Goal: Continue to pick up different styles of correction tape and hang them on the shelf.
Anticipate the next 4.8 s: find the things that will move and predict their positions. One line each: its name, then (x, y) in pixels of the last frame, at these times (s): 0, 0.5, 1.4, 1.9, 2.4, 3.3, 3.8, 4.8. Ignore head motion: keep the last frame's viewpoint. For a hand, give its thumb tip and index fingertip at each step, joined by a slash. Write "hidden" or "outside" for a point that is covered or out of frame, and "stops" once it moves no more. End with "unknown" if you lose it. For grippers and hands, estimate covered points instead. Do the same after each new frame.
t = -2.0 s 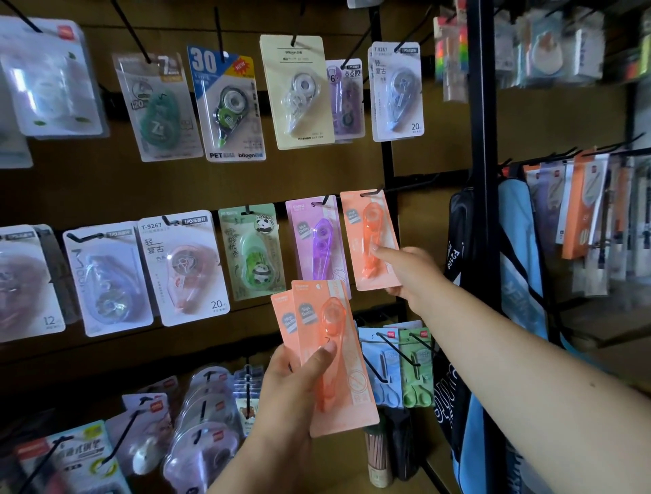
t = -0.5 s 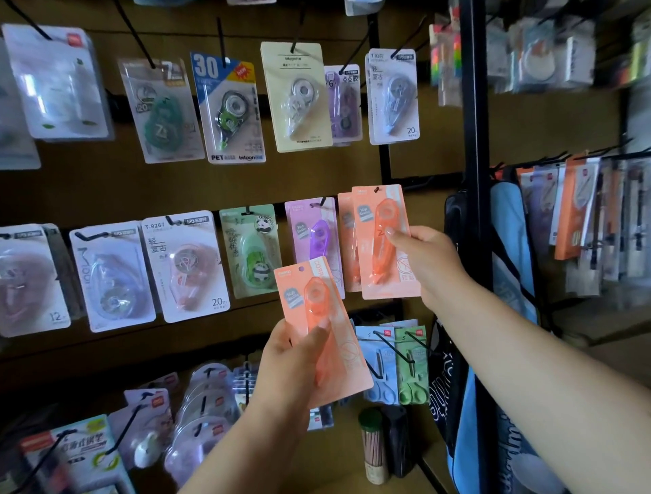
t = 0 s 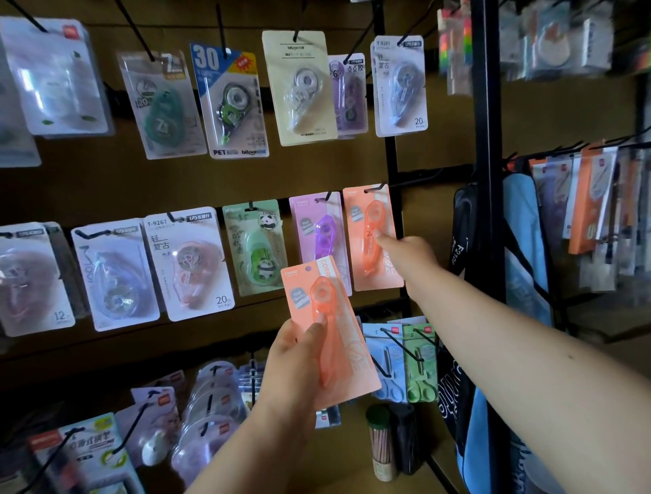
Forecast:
orange correction tape pack: (372, 237) (357, 242) (357, 242) (357, 242) hidden hidden hidden hidden
orange correction tape pack: (330, 332) (334, 334) (391, 234) (387, 234) (370, 235) (372, 231) hidden hidden
left hand: (320, 309)/(331, 313) (323, 316)/(335, 314) (322, 331)/(333, 344) (321, 336)/(331, 348) (320, 342)/(328, 349) (367, 482)/outside outside outside
right hand: (373, 227)/(383, 247) (344, 307)/(338, 329) (391, 225)/(389, 235) (386, 223)/(384, 231) (373, 231)/(379, 251) (413, 439)/(425, 466) outside outside

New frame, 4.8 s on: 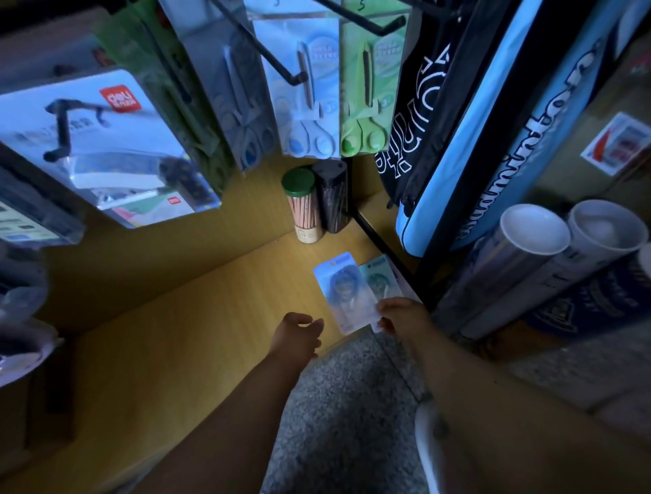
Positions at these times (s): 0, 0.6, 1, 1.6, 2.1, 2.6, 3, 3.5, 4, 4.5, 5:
blue correction tape pack: (347, 292) (318, 322) (310, 327) (283, 307) (289, 306) (286, 310) (272, 317) (240, 320) (216, 333) (139, 347) hidden
teal correction tape pack: (382, 287) (380, 293) (373, 288) (318, 302) (324, 307) (321, 313) (308, 317) (280, 310) (265, 304) (251, 328) (228, 283)
purple-pink correction tape pack: (405, 287) (405, 287) (405, 287) (405, 287) (390, 287) (387, 281) (359, 273) (316, 302) (315, 368) hidden hidden
left hand: (322, 318)/(313, 320) (319, 322)/(322, 313) (312, 324)/(311, 317) (316, 310)/(313, 302) (324, 313)/(323, 302) (320, 319)/(322, 308) (309, 321)/(307, 312) (291, 315)/(284, 303) (280, 324)/(277, 297) (260, 329)/(251, 290) (260, 345)/(228, 215)
right hand: (377, 311)/(377, 312) (399, 305)/(414, 313) (394, 310)/(391, 321) (356, 321)/(360, 317) (406, 305)/(406, 320) (409, 298)/(397, 307) (382, 296)/(386, 301) (352, 302)/(352, 302) (347, 322)/(337, 318) (330, 340)/(312, 328) (337, 225)/(338, 223)

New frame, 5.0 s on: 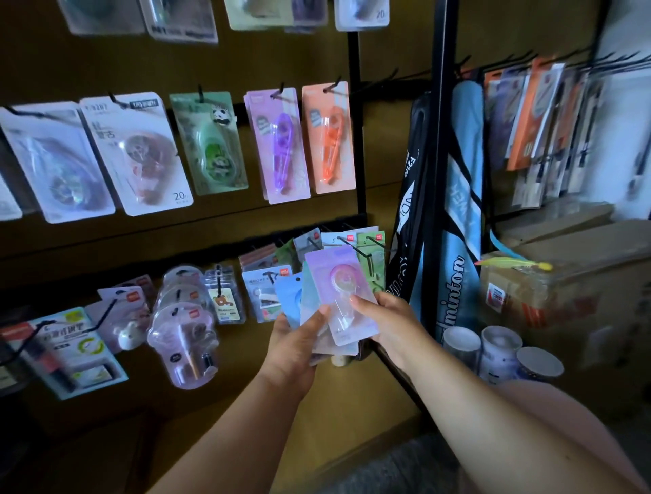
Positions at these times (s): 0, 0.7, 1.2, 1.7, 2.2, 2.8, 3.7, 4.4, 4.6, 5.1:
blue correction tape pack: (290, 300) (293, 213) (307, 200) (300, 200) (295, 191) (321, 215) (326, 220) (328, 216) (328, 214) (375, 165)
teal correction tape pack: (316, 321) (343, 163) (357, 133) (341, 124) (336, 117) (387, 93) (381, 97) (367, 65) stops
purple-pink correction tape pack: (343, 294) (403, 137) (402, 101) (375, 111) (361, 91) (361, 91) hidden hidden hidden hidden
left hand: (333, 308)/(321, 299) (329, 222)/(318, 227) (345, 208)/(336, 209) (337, 204)/(328, 209) (343, 197)/(323, 194) (318, 200)/(319, 207) (322, 206)/(323, 211) (316, 197)/(324, 200) (316, 194)/(327, 193) (318, 200)/(321, 209)
right hand: (346, 298)/(348, 303) (405, 152)/(405, 149) (404, 107)/(404, 112) (370, 118)/(375, 141) (334, 193)/(338, 203) (396, 111)/(393, 119) (389, 97)/(399, 119) (349, 160)/(347, 192) (324, 197)/(328, 211) (375, 154)/(374, 161)

